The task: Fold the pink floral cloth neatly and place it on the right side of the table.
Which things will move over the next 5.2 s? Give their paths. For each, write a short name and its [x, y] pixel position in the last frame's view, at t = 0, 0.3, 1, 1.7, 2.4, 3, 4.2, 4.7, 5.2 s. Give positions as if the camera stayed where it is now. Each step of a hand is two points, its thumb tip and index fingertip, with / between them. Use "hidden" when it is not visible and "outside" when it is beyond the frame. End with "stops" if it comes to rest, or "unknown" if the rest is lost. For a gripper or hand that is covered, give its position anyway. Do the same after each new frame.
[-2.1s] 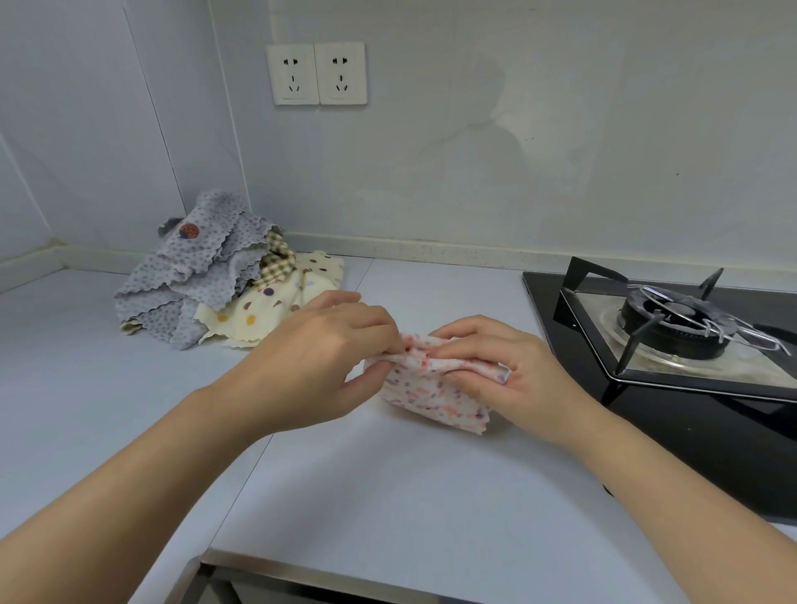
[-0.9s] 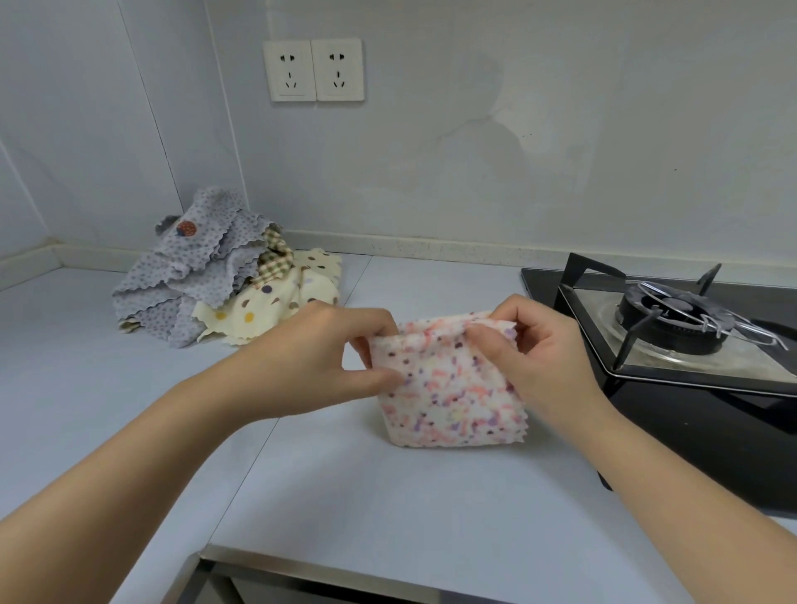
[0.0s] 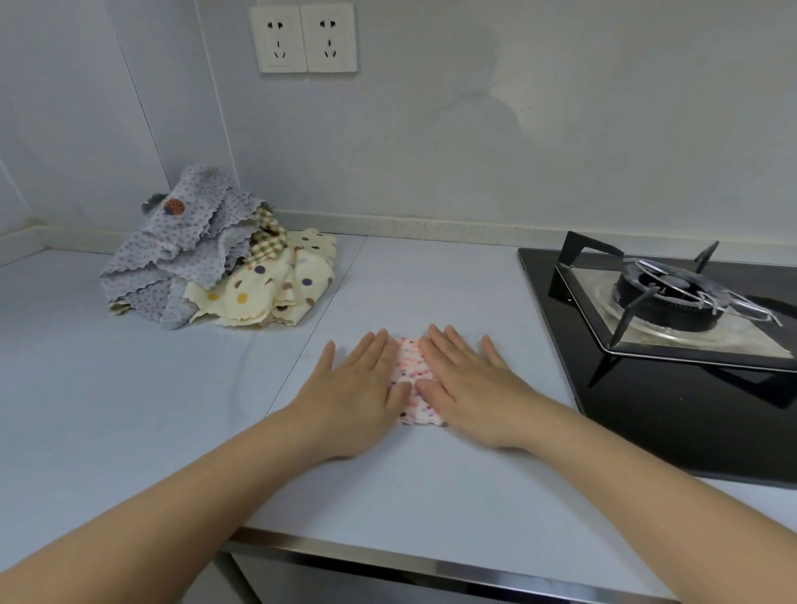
pink floral cloth: [413, 377] [409, 376] [426, 351] [756, 62] outside outside outside outside outside
left hand: [402, 379]/[392, 334] [386, 365]/[371, 327] [407, 317]/[407, 308] outside/[610, 76] outside outside outside outside outside
right hand: [422, 376]/[422, 333] [433, 364]/[430, 329] [443, 332]/[444, 323] [767, 2]/[751, 14] outside outside outside outside outside

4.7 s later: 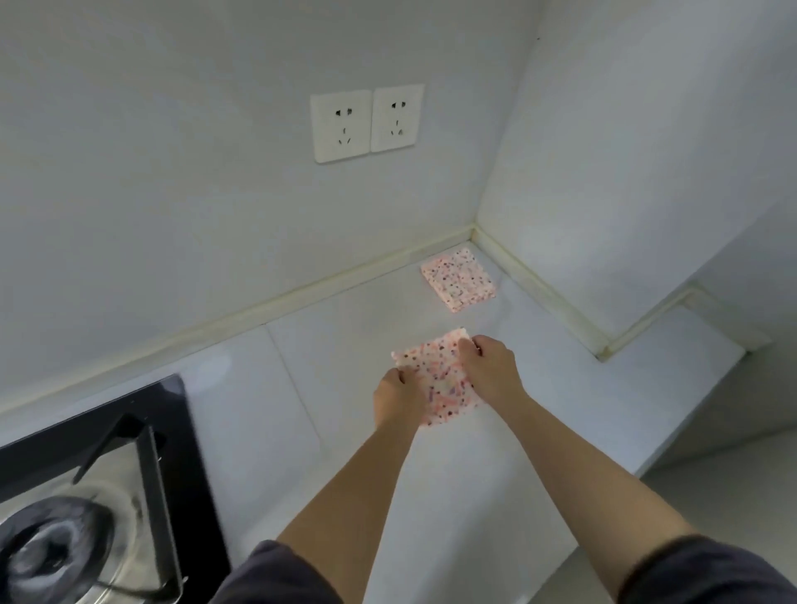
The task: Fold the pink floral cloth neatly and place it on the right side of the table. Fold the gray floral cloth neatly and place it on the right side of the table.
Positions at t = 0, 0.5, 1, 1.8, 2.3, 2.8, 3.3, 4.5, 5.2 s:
pink floral cloth: [441, 375] [460, 272] [460, 273] [465, 273] [465, 273] hidden hidden hidden hidden
left hand: [400, 368]/[412, 378] [434, 263]/[440, 275] [442, 266]/[429, 259] [394, 324]/[377, 307] outside unknown
right hand: [467, 342]/[479, 361] [478, 241]/[479, 258] [469, 248]/[469, 238] [420, 306]/[417, 276] outside outside unknown

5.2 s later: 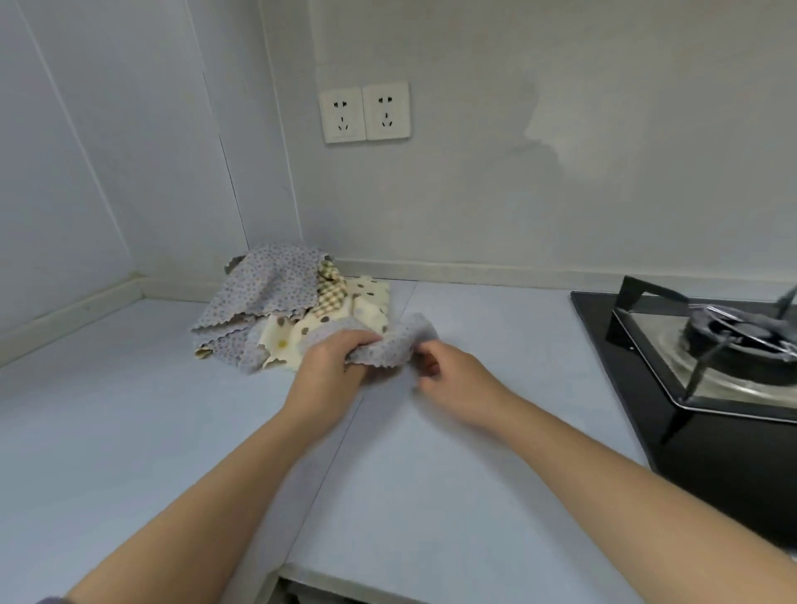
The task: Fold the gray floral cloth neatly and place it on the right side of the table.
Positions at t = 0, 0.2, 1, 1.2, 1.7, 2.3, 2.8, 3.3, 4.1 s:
gray floral cloth with strawberry patch: [380, 342] [411, 370] [425, 392] [444, 396] [470, 385] [484, 446] [459, 393] [461, 379] [481, 418]
left hand: [361, 364]/[379, 339] [415, 394]/[422, 372] [376, 345]/[393, 351] [387, 323]/[403, 343] [405, 313]/[423, 321] [444, 405]/[437, 411] [467, 446]/[450, 410] [437, 398]/[419, 418] [389, 368]/[380, 399]
right hand: [420, 378]/[411, 347] [448, 400]/[449, 351] [504, 343]/[506, 348] [500, 352]/[505, 357] [568, 335]/[561, 315] [555, 356]/[537, 360] [531, 376]/[510, 366] [517, 413]/[495, 391] [563, 382]/[576, 401]

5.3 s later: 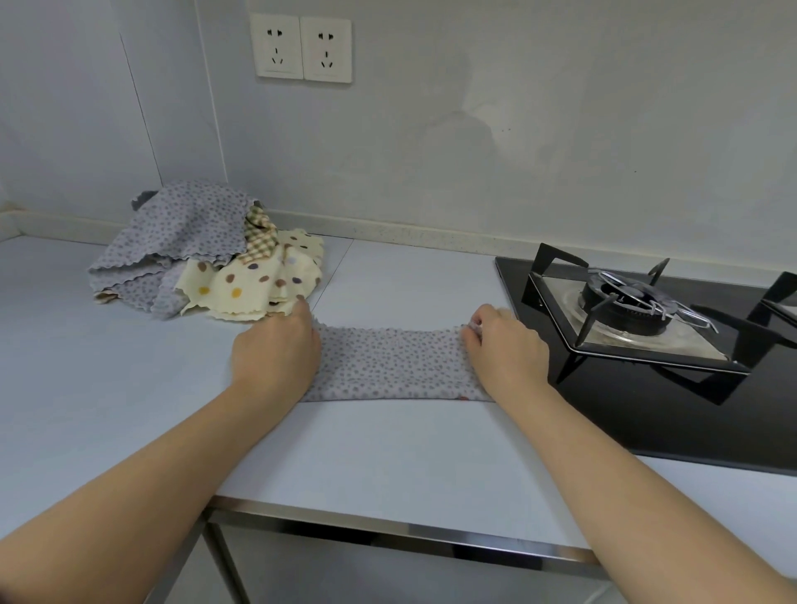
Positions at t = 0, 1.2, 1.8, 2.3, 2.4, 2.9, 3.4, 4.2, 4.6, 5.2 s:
gray floral cloth with strawberry patch: [392, 364] [401, 364] [391, 360] [394, 344] [396, 341] [396, 367] [413, 369] [395, 348] [401, 351] [401, 342]
left hand: [301, 320]/[292, 317] [372, 392]/[369, 373] [299, 332]/[323, 323] [348, 349]/[365, 344] [363, 329]/[344, 359] [351, 328]/[340, 354] [395, 379]/[407, 371] [374, 365]/[374, 360] [382, 383]/[391, 340] [373, 354]/[370, 345]
right hand: [473, 319]/[479, 317] [465, 355]/[425, 325] [428, 372]/[385, 347] [424, 342]/[403, 331] [433, 316]/[421, 333] [431, 344]/[433, 354] [472, 351]/[425, 334] [418, 387]/[404, 340] [433, 358]/[420, 349] [413, 346]/[415, 327]

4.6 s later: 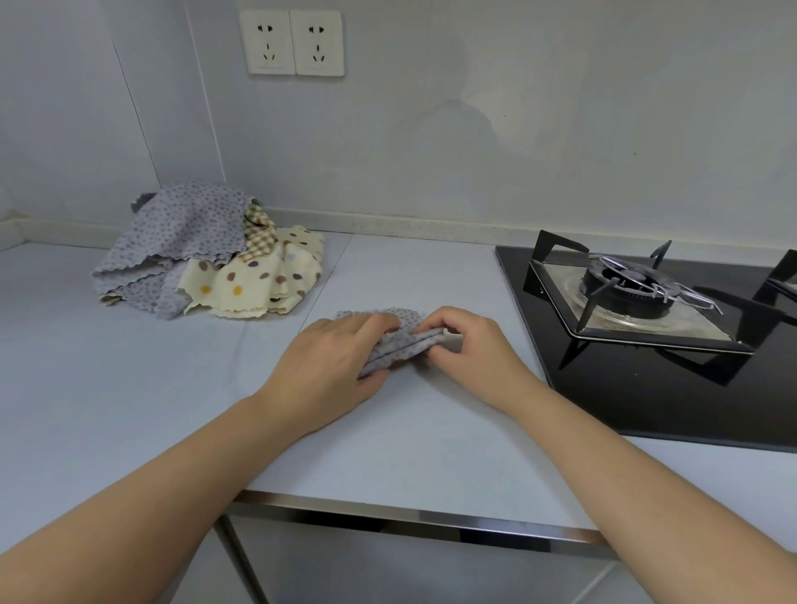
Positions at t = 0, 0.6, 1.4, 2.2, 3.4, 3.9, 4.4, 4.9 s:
gray floral cloth with strawberry patch: [401, 341] [400, 332] [409, 339] [404, 337] [414, 321] [430, 334] [408, 340] [407, 344]
left hand: [383, 373]/[390, 330] [373, 345]/[369, 336] [397, 338]/[383, 335] [387, 337]/[386, 324] [401, 339]/[399, 286] [395, 328]/[393, 316] [372, 318]/[359, 309] [374, 273]/[367, 308]
right hand: [433, 348]/[419, 339] [412, 336]/[412, 316] [421, 328]/[420, 321] [416, 327]/[413, 320] [428, 313]/[430, 311] [439, 298]/[430, 300] [433, 304]/[425, 313] [439, 288]/[428, 301]

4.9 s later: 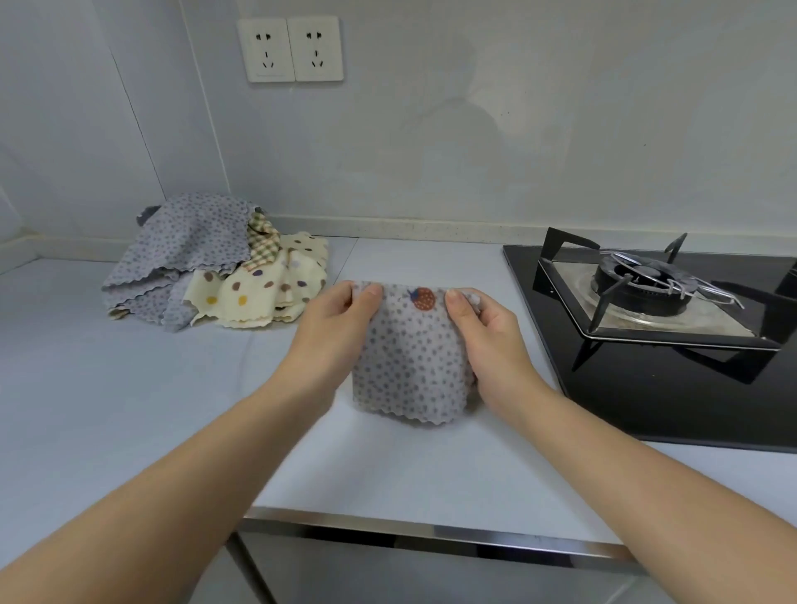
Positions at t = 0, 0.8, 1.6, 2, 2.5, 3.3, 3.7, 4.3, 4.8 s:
gray floral cloth with strawberry patch: [412, 352] [419, 355] [629, 122] outside outside outside outside outside outside
left hand: [376, 281]/[371, 316] [371, 293]/[361, 333] [539, 137]/[561, 167] outside outside outside outside outside outside
right hand: [444, 294]/[432, 308] [456, 306]/[444, 325] [679, 121]/[639, 122] outside outside outside outside outside outside

